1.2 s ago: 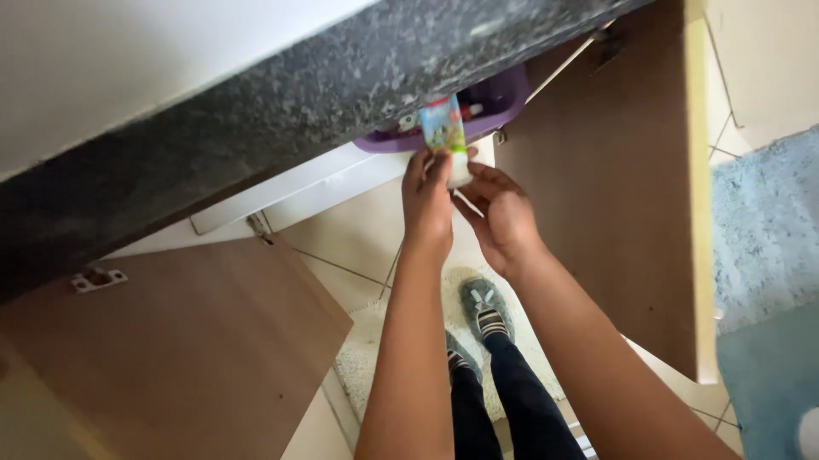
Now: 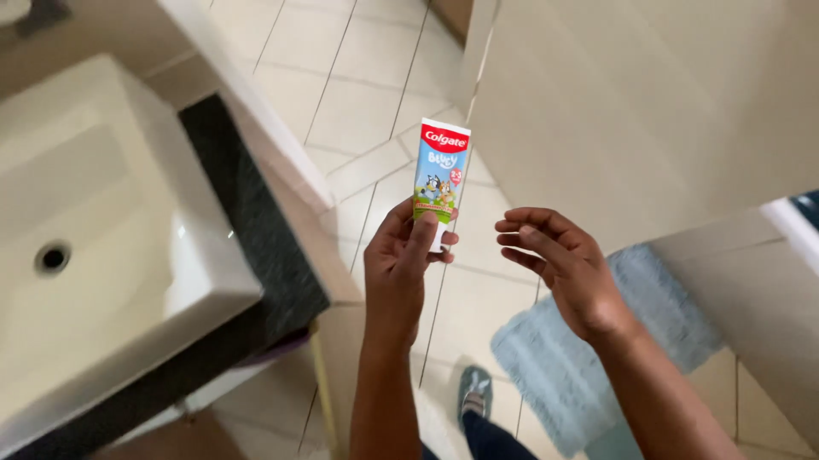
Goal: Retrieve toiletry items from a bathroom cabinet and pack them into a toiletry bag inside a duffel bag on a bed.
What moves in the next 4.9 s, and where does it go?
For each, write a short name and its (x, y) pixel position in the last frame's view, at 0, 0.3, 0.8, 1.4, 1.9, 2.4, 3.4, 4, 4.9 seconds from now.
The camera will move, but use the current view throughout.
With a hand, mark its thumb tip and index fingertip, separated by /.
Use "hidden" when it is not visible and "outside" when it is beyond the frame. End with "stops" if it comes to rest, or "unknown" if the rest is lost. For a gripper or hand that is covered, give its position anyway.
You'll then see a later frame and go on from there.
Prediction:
Colgate Bluey toothpaste tube: (439, 183) (474, 43) outside outside outside outside outside outside outside
left hand: (425, 215)/(432, 193) (445, 65)/(461, 63) outside outside outside outside outside outside outside
right hand: (529, 229)/(510, 218) (516, 79)/(495, 77) outside outside outside outside outside outside outside

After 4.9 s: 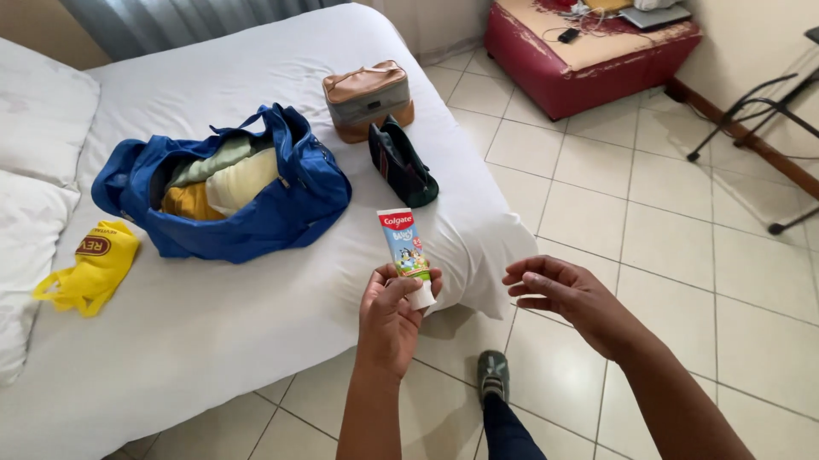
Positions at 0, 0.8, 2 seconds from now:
Colgate Bluey toothpaste tube: (407, 254) (392, 137) hidden
left hand: (413, 279)/(400, 266) (398, 130)/(393, 130) (405, 151)/(391, 147)
right hand: (527, 271)/(510, 274) (414, 132)/(418, 131) (420, 137)/(412, 130)

